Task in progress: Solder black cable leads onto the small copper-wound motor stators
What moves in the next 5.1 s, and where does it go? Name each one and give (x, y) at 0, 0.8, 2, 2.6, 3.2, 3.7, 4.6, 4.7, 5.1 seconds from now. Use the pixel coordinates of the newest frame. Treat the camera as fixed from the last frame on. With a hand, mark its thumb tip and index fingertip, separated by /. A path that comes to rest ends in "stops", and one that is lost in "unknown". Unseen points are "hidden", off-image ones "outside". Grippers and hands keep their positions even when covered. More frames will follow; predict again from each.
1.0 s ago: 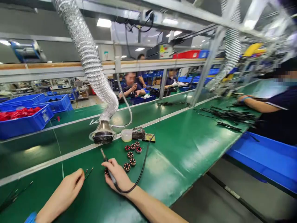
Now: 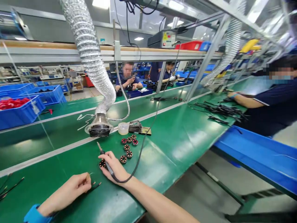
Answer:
soldering iron: (108, 165) (107, 172) (110, 170) (104, 175) (115, 166) stops
copper-wound motor stator: (103, 164) (98, 172) (98, 172) (97, 173) (99, 171) stops
black cable with leads: (93, 188) outside outside outside outside stops
left hand: (91, 183)/(86, 190) (99, 177)/(96, 178) (101, 180)/(99, 184) (99, 175)/(95, 179) (95, 171)/(92, 175) stops
right hand: (103, 169)/(98, 158) (100, 173)/(96, 165) (101, 170)/(97, 162) (100, 173)/(92, 170) (107, 164)/(105, 167) stops

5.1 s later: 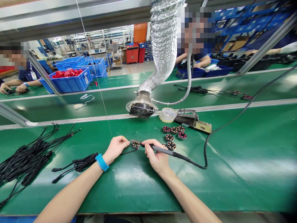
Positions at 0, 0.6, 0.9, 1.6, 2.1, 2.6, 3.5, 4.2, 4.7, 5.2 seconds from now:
soldering iron: (155, 147) (150, 147) (143, 146) (137, 141) (139, 143) (140, 143) (147, 140) (155, 145) stops
copper-wound motor stator: (136, 144) (136, 144) (135, 145) (131, 141) (132, 142) (134, 142) (135, 145) stops
right hand: (146, 143)/(142, 145) (141, 142)/(137, 140) (138, 143)/(131, 137) (132, 141)/(126, 134) (133, 142)/(127, 136) (134, 144)/(129, 135) (138, 138)/(135, 133) (146, 138)/(141, 144) (149, 137)/(145, 142) (148, 136)/(143, 142)

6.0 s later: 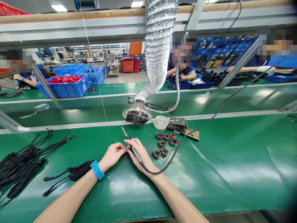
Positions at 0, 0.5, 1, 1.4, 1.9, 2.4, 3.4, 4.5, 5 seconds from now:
soldering iron: (135, 152) (135, 153) (134, 153) (135, 153) (137, 152) (140, 150) (155, 160) stops
right hand: (129, 149)/(124, 141) (131, 150)/(125, 142) (131, 151)/(124, 144) (131, 151)/(124, 143) (134, 153)/(127, 141) (133, 151)/(129, 140) (144, 152)/(140, 156) (144, 152)/(140, 156) (146, 151)/(142, 155)

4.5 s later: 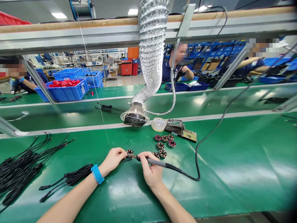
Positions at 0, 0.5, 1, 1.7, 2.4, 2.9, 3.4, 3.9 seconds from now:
soldering iron: (151, 161) (153, 160) (149, 159) (136, 154) (137, 154) (136, 153) stops
right hand: (142, 155)/(138, 159) (144, 154)/(140, 157) (141, 152)/(137, 153) (131, 155)/(127, 143) (131, 153)/(129, 143) (131, 154)/(128, 143) (130, 154)/(127, 143) (130, 152)/(125, 144)

